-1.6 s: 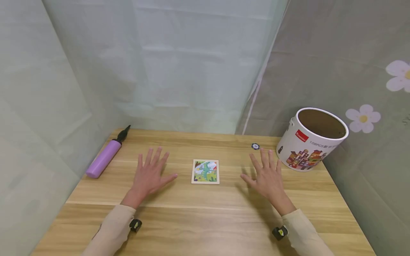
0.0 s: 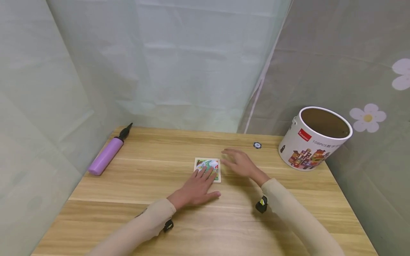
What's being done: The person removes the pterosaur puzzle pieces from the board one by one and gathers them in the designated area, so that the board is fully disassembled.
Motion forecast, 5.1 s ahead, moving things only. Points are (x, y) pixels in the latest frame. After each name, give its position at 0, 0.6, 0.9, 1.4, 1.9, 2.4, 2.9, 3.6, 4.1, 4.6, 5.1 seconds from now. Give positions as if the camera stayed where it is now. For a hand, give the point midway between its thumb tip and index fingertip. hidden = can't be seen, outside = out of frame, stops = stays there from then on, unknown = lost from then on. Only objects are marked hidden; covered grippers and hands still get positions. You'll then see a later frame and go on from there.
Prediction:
right hand: (215, 156) (202, 155) (198, 157) (193, 160) (193, 161) (192, 164) (192, 164) (192, 161) (192, 161) (191, 160) (199, 153)

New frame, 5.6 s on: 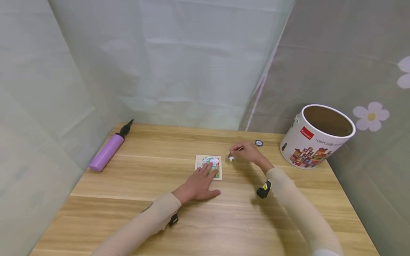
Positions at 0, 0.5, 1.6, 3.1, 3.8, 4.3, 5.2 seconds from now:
green and white corner puzzle piece: (231, 157) (239, 162) (239, 162) hidden hidden hidden (240, 163)
right hand: (224, 152) (231, 157) (230, 155) (201, 157) (200, 159) (200, 158) (208, 152)

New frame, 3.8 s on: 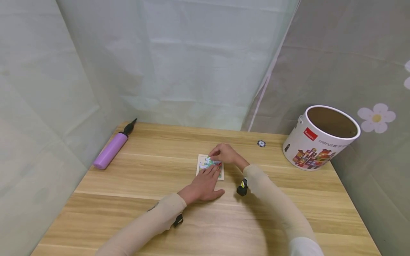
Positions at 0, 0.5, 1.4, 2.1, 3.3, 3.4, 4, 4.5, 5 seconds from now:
teal and white edge puzzle piece: (210, 161) (210, 160) (218, 156) (247, 160) (254, 164) stops
right hand: (203, 158) (203, 157) (211, 152) (239, 155) (247, 160) (247, 158) (226, 153) (213, 156) (211, 159)

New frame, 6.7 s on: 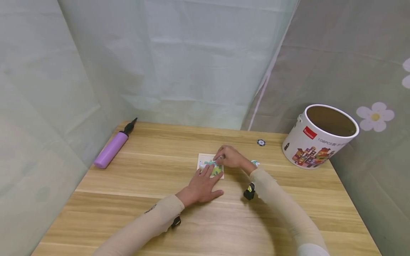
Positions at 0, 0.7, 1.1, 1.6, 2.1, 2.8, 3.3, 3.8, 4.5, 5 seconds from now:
white and red corner puzzle piece: (218, 160) (218, 158) (231, 155) (255, 157) (265, 163) stops
right hand: (208, 162) (211, 156) (224, 152) (248, 154) (259, 159) (258, 161) (253, 156) (231, 155) (206, 155) (197, 160)

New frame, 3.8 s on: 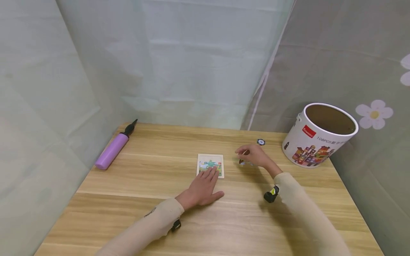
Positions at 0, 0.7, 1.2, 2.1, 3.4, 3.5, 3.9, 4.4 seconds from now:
pale blue wing puzzle piece: (202, 166) (202, 166) (202, 166) (202, 166) (204, 165) (204, 165) (216, 158) (242, 164)
right hand: (230, 155) (206, 155) (197, 160) (194, 163) (193, 162) (194, 161) (209, 154) (233, 161)

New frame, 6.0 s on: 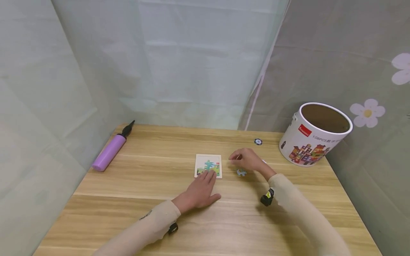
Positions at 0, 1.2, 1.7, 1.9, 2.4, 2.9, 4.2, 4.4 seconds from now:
right hand: (223, 161) (200, 161) stops

